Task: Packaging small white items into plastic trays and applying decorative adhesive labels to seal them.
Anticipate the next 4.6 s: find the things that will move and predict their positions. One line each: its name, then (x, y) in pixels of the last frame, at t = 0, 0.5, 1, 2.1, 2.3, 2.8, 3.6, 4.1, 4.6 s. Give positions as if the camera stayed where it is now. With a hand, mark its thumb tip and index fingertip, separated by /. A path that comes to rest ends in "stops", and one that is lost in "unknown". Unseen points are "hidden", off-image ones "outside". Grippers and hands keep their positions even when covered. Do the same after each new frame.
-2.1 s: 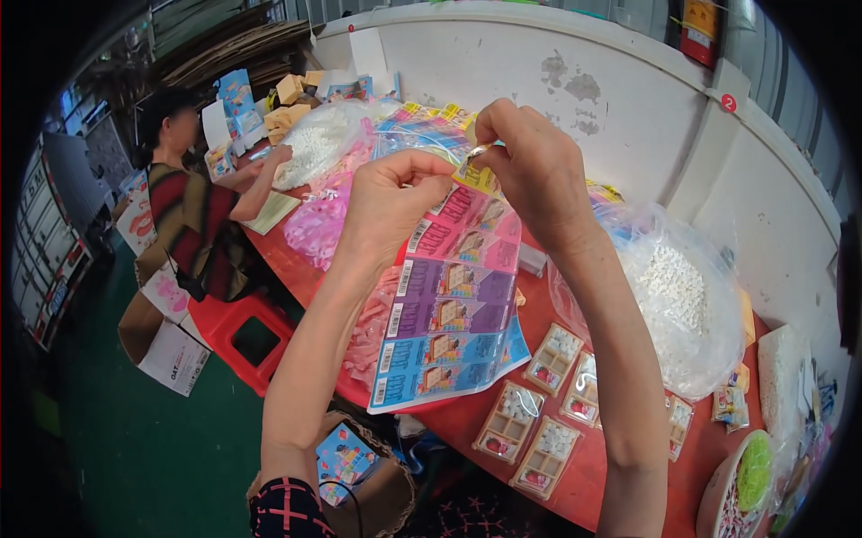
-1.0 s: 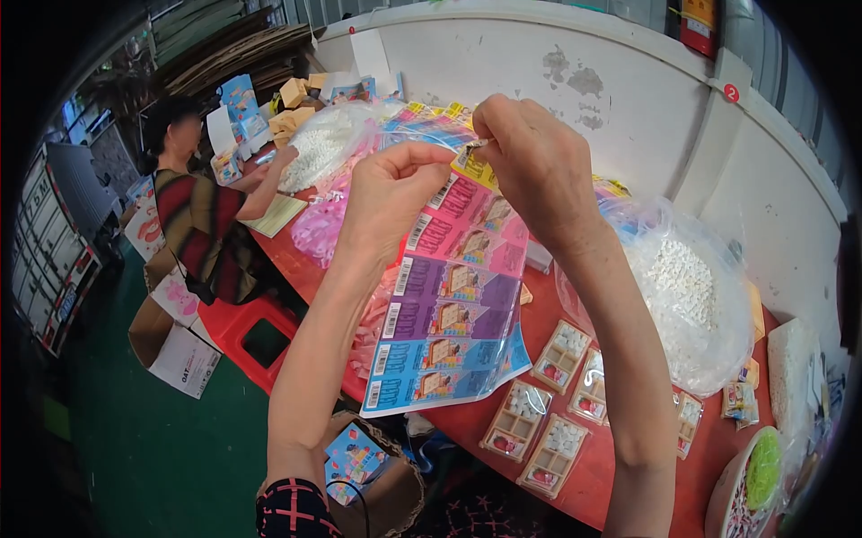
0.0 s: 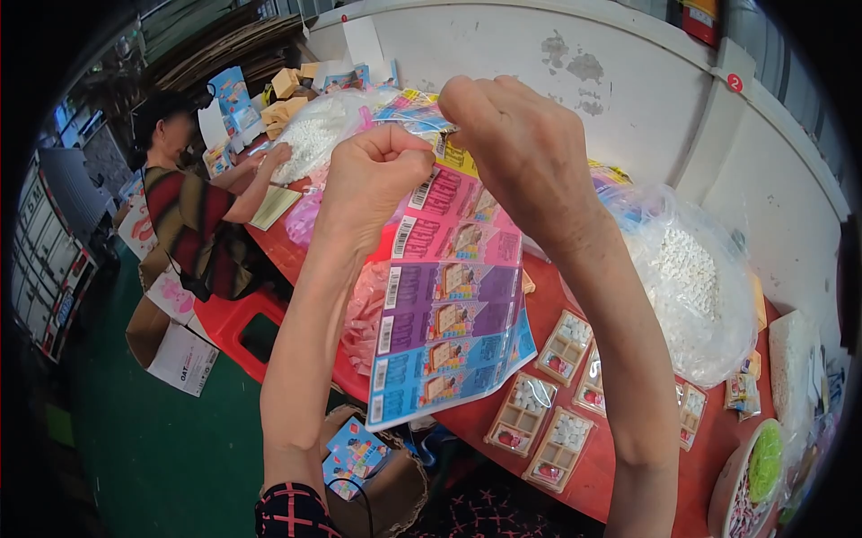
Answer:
multicolored label sheet: (451, 280) (453, 273) (448, 213) (409, 287) (417, 289) (454, 307) (438, 315) (430, 330) (440, 331)
yellow adhesive label: (459, 157) (464, 143) (487, 56) (557, 249) (566, 258) (583, 288) (593, 299) (582, 294) (580, 302)
left hand: (423, 159)/(428, 153) (431, 150)/(433, 151) (403, 59)/(408, 46) (537, 227)/(537, 227) (554, 242)/(552, 237) (575, 267)/(562, 266) (569, 267)/(569, 260) (571, 278)/(565, 270) (566, 282)/(549, 279)
right hand: (463, 125)/(467, 115) (474, 111)/(472, 94) (473, 10)/(475, 7) (570, 218)/(567, 218) (579, 226)/(579, 225) (588, 254)/(592, 252) (607, 271)/(607, 251) (595, 263)/(602, 237) (583, 267)/(596, 239)

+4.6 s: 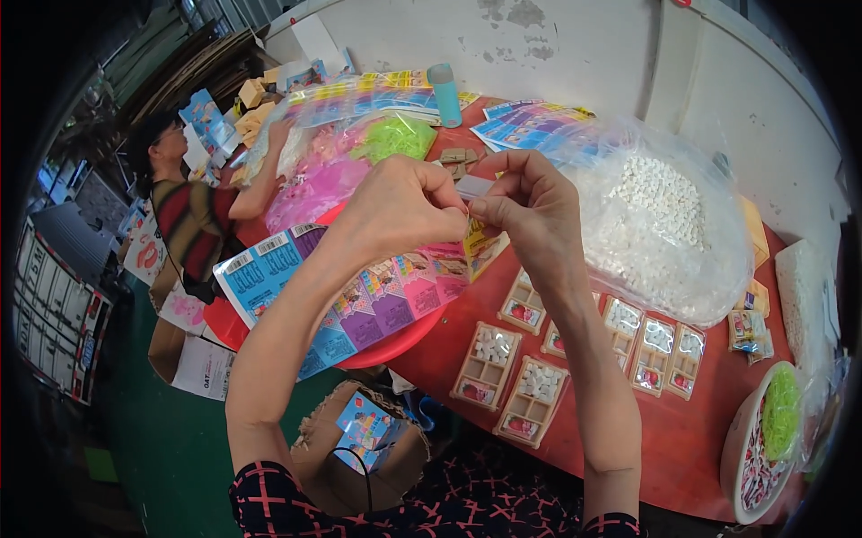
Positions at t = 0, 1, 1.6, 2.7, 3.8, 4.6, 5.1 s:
multicolored label sheet: (361, 289) (355, 298) (367, 290) (343, 231) (421, 252) stops
yellow adhesive label: (480, 239) (468, 251) (470, 263) (504, 202) (713, 428) (697, 432) (674, 437)
beige tray of white pieces: (532, 401) (532, 401) (532, 401) (532, 401) (532, 401) (544, 403) (582, 419)
left hand: (456, 222)/(443, 223) (429, 227)/(431, 221) (433, 225)/(422, 230) (292, 141)/(278, 145) (394, 337)/(393, 312) (535, 417)/(536, 384) (573, 436)/(572, 399)
right hand: (474, 204)/(485, 172) (459, 193)/(469, 172) (447, 199)/(464, 173) (593, 228)/(598, 233) (745, 467)/(741, 443) (734, 468)/(733, 453) (721, 461)/(716, 454)

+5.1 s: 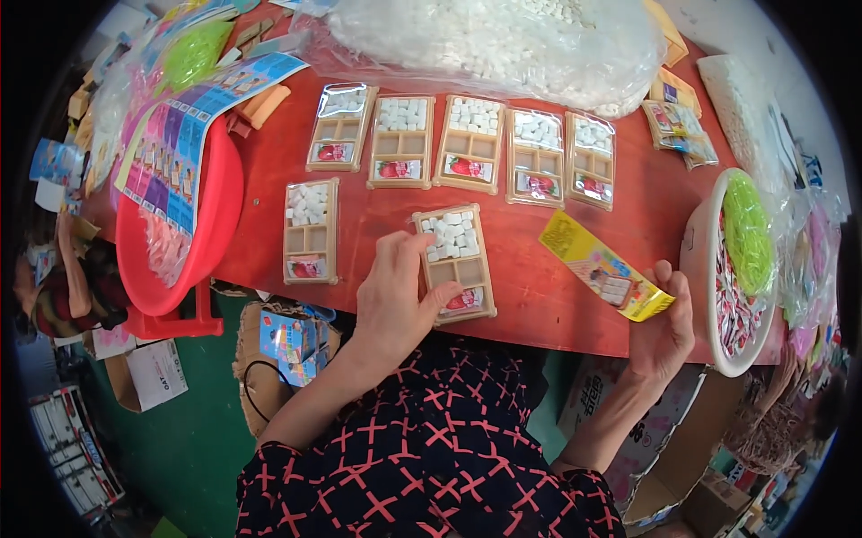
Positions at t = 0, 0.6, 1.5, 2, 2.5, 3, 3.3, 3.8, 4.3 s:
yellow adhesive label: (603, 266) (486, 296) (479, 298) (558, 385) (665, 383) (642, 349) (573, 319) (482, 330) (466, 275)
left hand: (449, 288)/(426, 239) (447, 310)/(433, 273) (440, 304)/(422, 262) (472, 404)/(488, 375) (480, 348)/(508, 297) (489, 339)/(509, 285) (490, 345)/(480, 264) (447, 333)/(429, 293) (429, 284)/(408, 251)
right hand: (686, 302)/(674, 289) (532, 290)/(554, 275) (532, 289)/(556, 287) (628, 398)/(642, 393) (687, 454)/(699, 442) (681, 421)/(688, 410) (633, 393)/(656, 374) (525, 338)/(566, 330) (513, 257)/(536, 264)

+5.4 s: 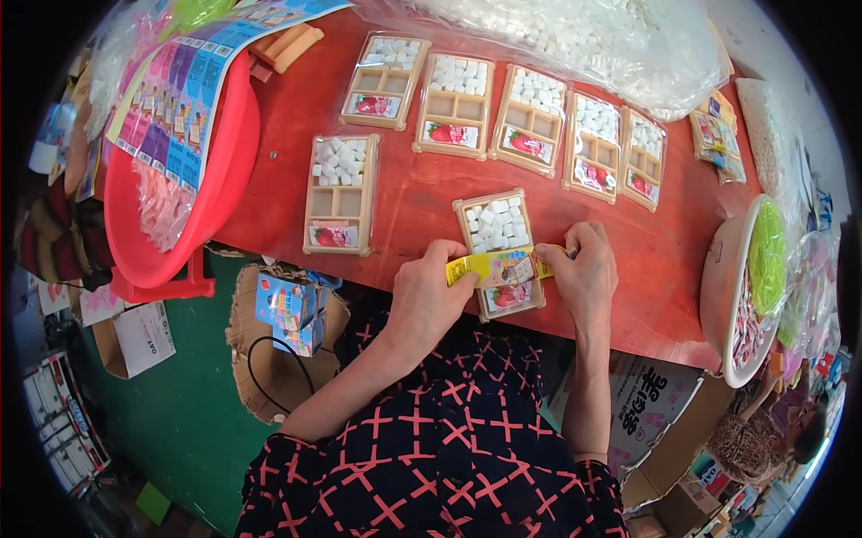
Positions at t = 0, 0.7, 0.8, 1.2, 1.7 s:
yellow adhesive label: (501, 266) (454, 297) (455, 297) (445, 298) (440, 295)
beige tray of white pieces: (500, 256) (443, 284) (443, 284) (434, 286) (428, 286)
left hand: (471, 273)/(456, 248) (433, 317)/(440, 306) (432, 318)/(439, 306) (424, 311)/(431, 298) (429, 304)/(426, 296)
right hand: (548, 249)/(577, 257) (487, 255)/(520, 252) (486, 254)/(521, 251) (481, 257)/(517, 255) (476, 259)/(512, 257)

